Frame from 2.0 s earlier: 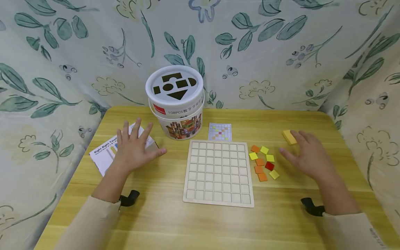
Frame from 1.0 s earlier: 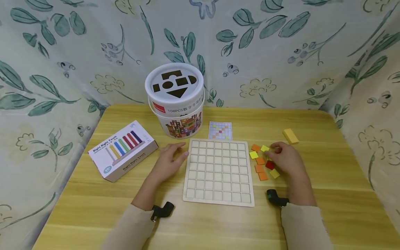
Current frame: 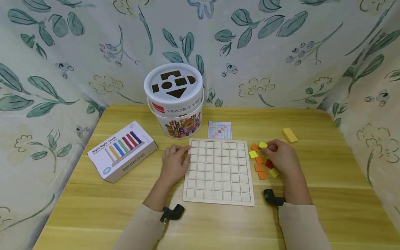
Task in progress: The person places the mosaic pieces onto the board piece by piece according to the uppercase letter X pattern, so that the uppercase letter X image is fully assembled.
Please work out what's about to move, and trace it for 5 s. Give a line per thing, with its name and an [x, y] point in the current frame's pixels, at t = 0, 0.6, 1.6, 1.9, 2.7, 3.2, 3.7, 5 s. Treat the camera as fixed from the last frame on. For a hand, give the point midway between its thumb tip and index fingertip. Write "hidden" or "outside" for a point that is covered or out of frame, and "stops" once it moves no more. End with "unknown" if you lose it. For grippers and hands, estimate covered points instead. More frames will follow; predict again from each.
yellow square tile: [262, 145] [239, 144] [202, 150] stops
orange square tile: [254, 147] [254, 147] [254, 147] [254, 147] [254, 147] [254, 147] [254, 148] [237, 150]
right hand: [268, 148] [244, 147] [206, 152] [205, 152] [212, 150] [248, 142] [261, 149] [244, 151]

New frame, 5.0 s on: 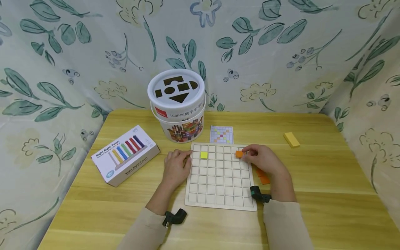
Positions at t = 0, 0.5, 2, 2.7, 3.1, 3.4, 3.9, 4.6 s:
yellow square tile: hidden hidden [254, 159] [257, 154] [257, 154] [257, 153] [251, 150] [226, 155]
right hand: [246, 155] [242, 157] [261, 156] [264, 155] [263, 155] [263, 155] [257, 152] [232, 157]

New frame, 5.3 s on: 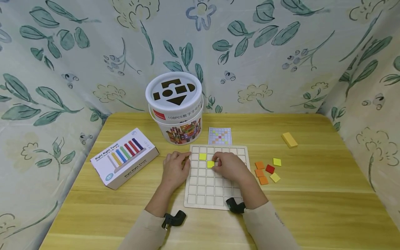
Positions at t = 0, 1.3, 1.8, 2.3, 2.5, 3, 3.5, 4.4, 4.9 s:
orange square tile: [259, 165] [259, 165] [259, 165] [259, 165] [259, 165] [259, 165] [255, 162] [227, 166] [226, 165]
right hand: [216, 166] [223, 161] [249, 151] [262, 155] [266, 162] [265, 166] [260, 164] [232, 168] [231, 167]

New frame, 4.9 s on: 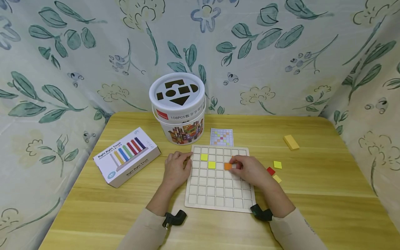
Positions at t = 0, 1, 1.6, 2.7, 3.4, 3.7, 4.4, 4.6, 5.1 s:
red square tile: [271, 171] [270, 171] [266, 164] [254, 162] [223, 174] [221, 175] stops
right hand: [233, 168] [274, 165] [271, 167] [260, 165] [231, 178] [228, 178] [226, 176] stops

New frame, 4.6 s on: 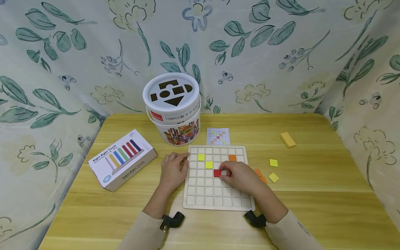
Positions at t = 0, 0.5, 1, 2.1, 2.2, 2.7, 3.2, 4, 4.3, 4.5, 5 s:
orange square tile: [264, 180] [264, 180] [264, 180] [254, 167] [255, 166] [256, 163] [245, 163] [240, 165] [237, 166] [225, 172] [209, 185]
right hand: [223, 176] [226, 175] [257, 166] [261, 167] [261, 166] [262, 165] [253, 166] [246, 168] [243, 169] [232, 175] [215, 187]

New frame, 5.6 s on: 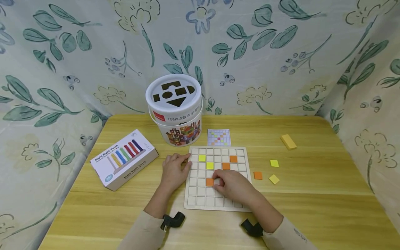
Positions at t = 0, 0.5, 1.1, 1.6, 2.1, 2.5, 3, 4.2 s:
yellow square tile: [274, 163] [274, 163] [274, 163] [275, 163] [275, 163] [267, 160] [247, 166] [227, 183]
right hand: [216, 185] [224, 178] [268, 159] [278, 166] [280, 165] [272, 163] [253, 168] [233, 185]

